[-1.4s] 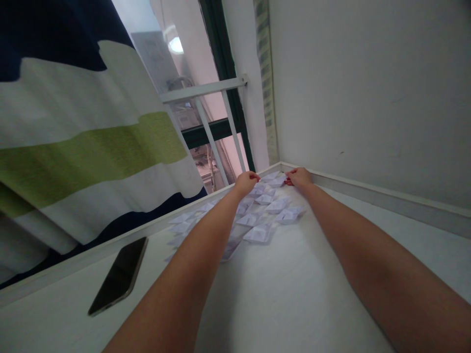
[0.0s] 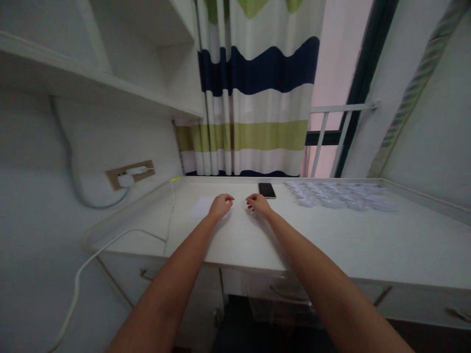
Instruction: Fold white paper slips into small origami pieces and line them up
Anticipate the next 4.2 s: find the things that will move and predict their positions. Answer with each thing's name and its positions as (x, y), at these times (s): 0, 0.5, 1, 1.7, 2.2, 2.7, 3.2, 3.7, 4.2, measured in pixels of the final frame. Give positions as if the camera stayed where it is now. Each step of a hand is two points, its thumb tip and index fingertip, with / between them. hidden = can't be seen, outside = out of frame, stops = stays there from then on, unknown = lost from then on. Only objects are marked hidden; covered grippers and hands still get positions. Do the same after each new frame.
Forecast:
white paper slip: (202, 207) (212, 202) (198, 187) (274, 197) (271, 207) (271, 211) (271, 200) (275, 206) (274, 207)
left hand: (230, 202)/(234, 200) (211, 209)/(209, 208) (195, 197)/(199, 198) (268, 201)/(266, 204) (268, 207)/(267, 203) (265, 206)/(266, 205) (273, 206)/(268, 202) (276, 211)/(273, 210) (275, 211)/(273, 211)
right hand: (248, 200)/(247, 202) (242, 211)/(239, 212) (242, 209)/(239, 209) (282, 204)/(282, 202) (285, 210)/(286, 205) (287, 209)/(283, 209) (281, 213)/(284, 209) stops

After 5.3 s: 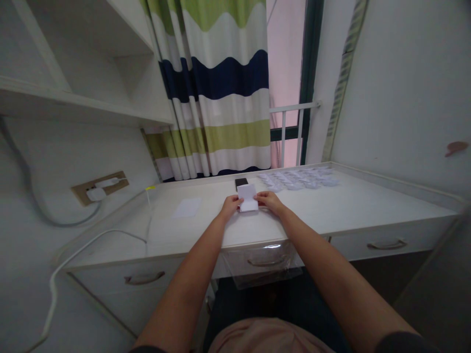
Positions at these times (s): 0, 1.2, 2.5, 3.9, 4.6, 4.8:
right hand: (252, 198)/(255, 200) (249, 203)/(252, 203) (253, 196)/(254, 196) (257, 190)/(257, 190) (253, 198)/(253, 196) (255, 198)/(252, 196)

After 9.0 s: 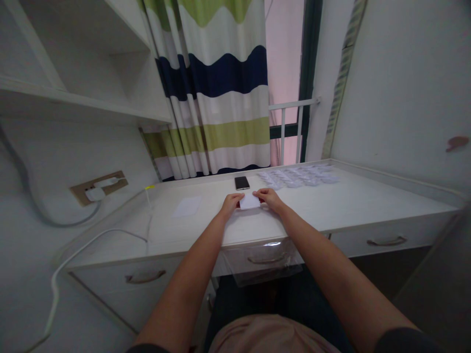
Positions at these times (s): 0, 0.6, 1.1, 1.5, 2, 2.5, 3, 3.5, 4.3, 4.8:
right hand: (252, 193)/(256, 199) (254, 189)/(255, 196) (252, 194)/(251, 192) (253, 196)/(251, 192) (254, 195)/(252, 194) (254, 195)/(253, 195) (256, 194)/(258, 196) (254, 191)/(255, 190) (249, 202)/(251, 201) (251, 197)/(246, 195)

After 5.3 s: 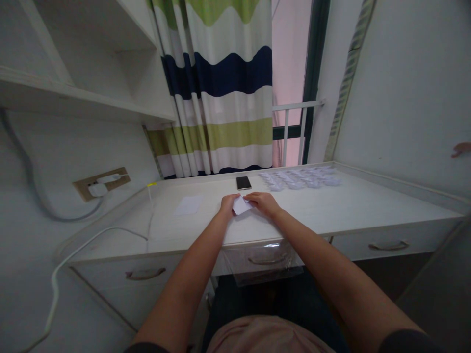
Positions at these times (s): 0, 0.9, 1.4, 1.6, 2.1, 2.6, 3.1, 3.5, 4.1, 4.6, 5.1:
white paper slip: (241, 205) (246, 204) (247, 199) (250, 200) (253, 202) (249, 198) (248, 197) (247, 197) (245, 194) (253, 202) (254, 204)
left hand: (242, 194)/(239, 196) (244, 193)/(244, 195) (252, 201)/(249, 196) (252, 202)/(250, 197) (254, 205)/(253, 198) (252, 202)/(250, 196) (250, 199)/(247, 194) (248, 197)/(244, 193) (246, 196)/(241, 191) (252, 200)/(251, 196) (250, 196)/(254, 192)
right hand: (250, 202)/(242, 199) (249, 200)/(249, 197) (250, 197)/(252, 194) (251, 194)/(252, 196) (253, 193)/(255, 196) stops

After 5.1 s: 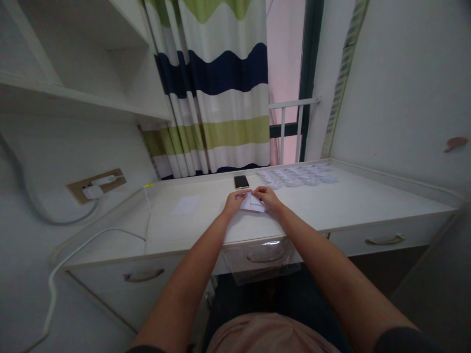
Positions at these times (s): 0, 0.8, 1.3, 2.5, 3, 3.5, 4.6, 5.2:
left hand: (248, 195)/(252, 191) (251, 197)/(251, 200) (252, 198)/(250, 201) (253, 197)/(247, 206) (251, 194)/(248, 203) (250, 192)/(248, 201) (256, 200)/(249, 207) (253, 198)/(249, 199)

